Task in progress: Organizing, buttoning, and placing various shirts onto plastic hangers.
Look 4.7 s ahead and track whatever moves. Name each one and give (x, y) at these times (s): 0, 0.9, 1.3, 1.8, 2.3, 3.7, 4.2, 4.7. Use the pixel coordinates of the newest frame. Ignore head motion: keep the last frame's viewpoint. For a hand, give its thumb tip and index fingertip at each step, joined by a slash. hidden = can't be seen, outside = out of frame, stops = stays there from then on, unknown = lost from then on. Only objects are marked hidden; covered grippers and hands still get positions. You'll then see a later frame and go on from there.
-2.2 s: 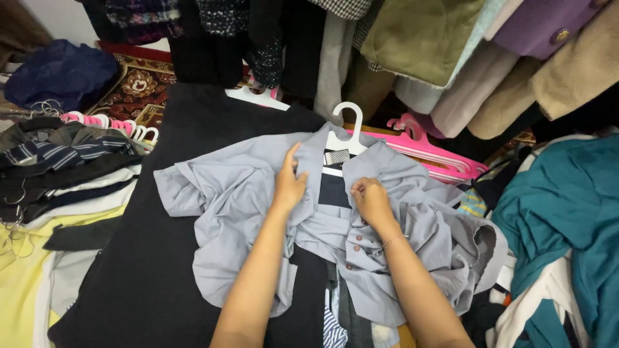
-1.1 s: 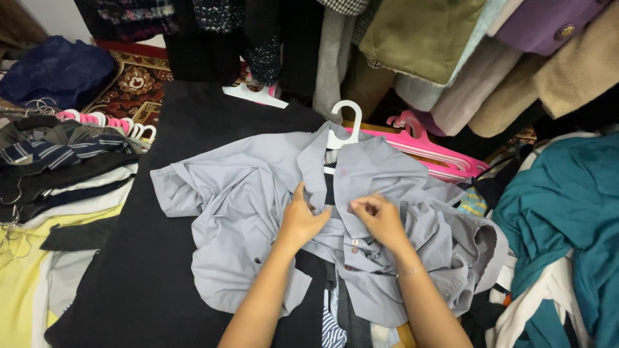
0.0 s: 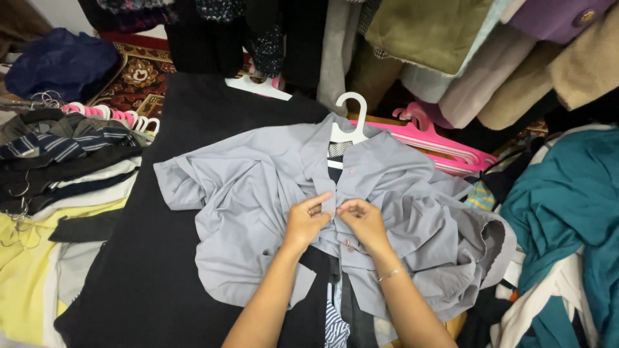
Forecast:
left hand: (328, 215)/(327, 195) (332, 217)/(336, 194) (324, 217)/(339, 195) (327, 214)/(334, 193) (333, 211)/(338, 195) (334, 207)/(331, 189) (312, 239)/(320, 207) (336, 219)/(329, 212)
right hand: (336, 211)/(339, 207) (336, 213)/(338, 208) (336, 212)/(339, 209) (335, 212)/(336, 207) (335, 211)/(334, 208) (345, 207)/(351, 203) (339, 251)/(340, 246) (338, 225)/(342, 222)

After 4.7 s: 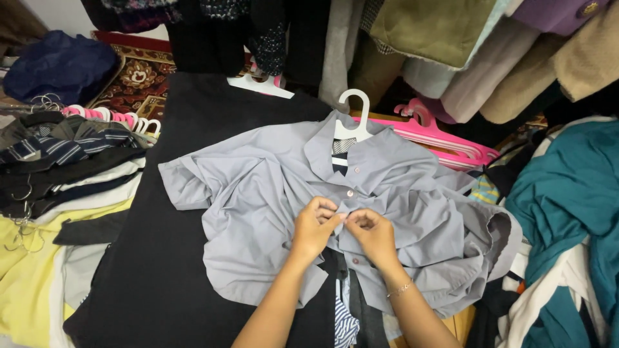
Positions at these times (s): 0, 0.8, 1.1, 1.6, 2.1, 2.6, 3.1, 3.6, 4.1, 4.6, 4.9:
left hand: (343, 215)/(335, 208) (339, 226)/(349, 201) (340, 235)/(343, 191) (340, 233)/(345, 188) (341, 227)/(337, 190) (346, 230)/(337, 191) (349, 229)/(341, 192) (353, 231)/(354, 195) (354, 232)/(354, 197) (359, 232)/(359, 204) (357, 232)/(359, 205)
right hand: (344, 221)/(348, 218) (352, 224)/(358, 223) (348, 227)/(354, 226) (351, 227)/(362, 228) (349, 226)/(362, 227) (350, 225)/(362, 226) (353, 225)/(364, 225) (357, 228)/(359, 221) stops

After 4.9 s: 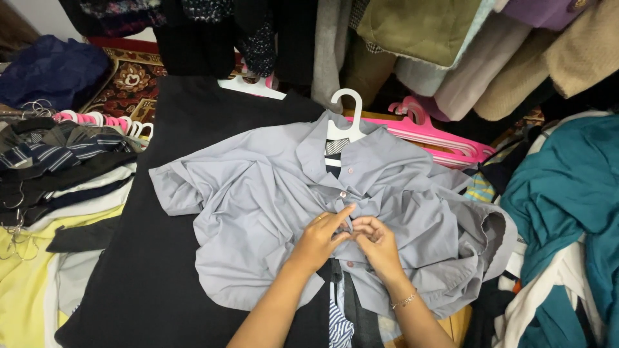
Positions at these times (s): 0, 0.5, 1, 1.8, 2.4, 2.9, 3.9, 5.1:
left hand: (351, 234)/(352, 207) (353, 236)/(354, 208) (353, 234)/(349, 203) (318, 231)/(316, 229) (325, 283)/(338, 256) (340, 230)/(347, 220) (343, 244)/(337, 213) (344, 246)/(348, 226)
right hand: (353, 234)/(352, 222) (350, 226)/(364, 226) (355, 221)/(367, 221) (342, 255)/(344, 251) (341, 308)/(348, 304) (336, 265)/(338, 255) (352, 248)/(356, 250) (351, 255)/(348, 254)

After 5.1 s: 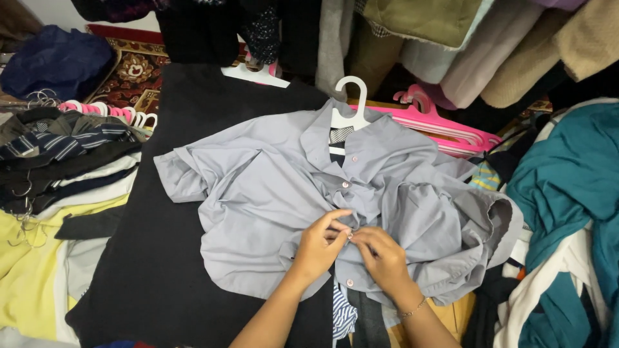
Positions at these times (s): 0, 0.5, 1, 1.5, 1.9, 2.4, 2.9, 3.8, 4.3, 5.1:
left hand: (347, 232)/(352, 212) (355, 241)/(355, 213) (355, 246)/(349, 205) (328, 235)/(341, 208) (326, 181)/(327, 179) (321, 191)/(316, 175) (330, 202)/(335, 186) (329, 198)/(336, 183) (338, 209)/(344, 190) (338, 208)/(345, 193)
right hand: (355, 241)/(352, 239) (354, 240)/(354, 228) (371, 233)/(361, 231) (374, 203)/(369, 203) (372, 146)/(369, 142) (373, 180)/(375, 173) (353, 207)/(351, 199) (348, 206)/(344, 205) (348, 205)/(345, 206) (345, 208)/(343, 206)

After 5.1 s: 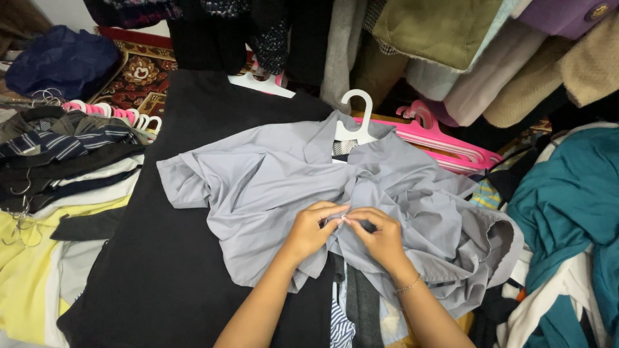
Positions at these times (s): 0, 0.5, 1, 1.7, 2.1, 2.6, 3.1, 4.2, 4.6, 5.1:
gray button-up shirt: (341, 201) (341, 201) (342, 202) (342, 203) (341, 205) (340, 208) (300, 231) (239, 241) (254, 231) (246, 209)
white plastic hanger: (354, 131) (354, 131) (354, 131) (354, 131) (354, 131) (354, 135) (336, 124) (254, 118) (256, 113) (260, 87)
left hand: (340, 221)/(348, 205) (342, 221)/(343, 208) (345, 222)/(345, 214) (344, 224)/(349, 214) (329, 218)/(340, 220) (250, 212)/(233, 217) (141, 281)/(146, 282) outside (190, 263)/(189, 243) (250, 307)/(248, 290)
right hand: (347, 221)/(346, 219) (349, 219)/(351, 211) (354, 218)/(356, 217) (353, 221)/(355, 220) (394, 147)/(391, 141) (399, 158)/(404, 149) (390, 149)/(384, 133) (306, 135)/(302, 123) (306, 128)/(302, 118) (308, 107)/(303, 97)

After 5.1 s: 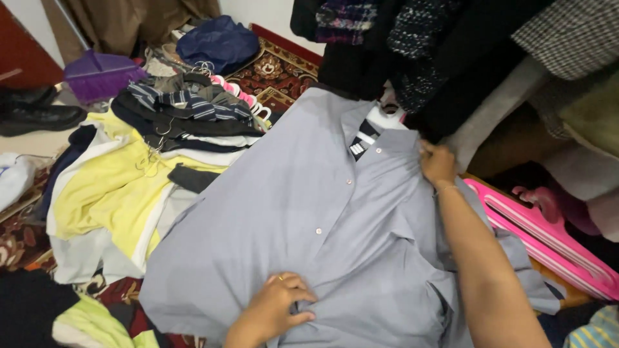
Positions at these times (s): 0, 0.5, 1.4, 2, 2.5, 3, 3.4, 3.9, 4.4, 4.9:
gray button-up shirt: (334, 224) (336, 224) (334, 257) (327, 285) (339, 248) (326, 257) (329, 284) (326, 285) (328, 269) (340, 276)
white plastic hanger: (385, 118) (388, 133) stops
left hand: (313, 319)/(316, 303) (216, 259)/(220, 249) (140, 293)/(142, 300) (22, 222)/(51, 199) unknown
right hand: (423, 151)/(420, 140) (415, 158)/(424, 145) outside outside/(484, 329) outside outside outside outside (476, 325)/(474, 272) (575, 251)/(548, 216)

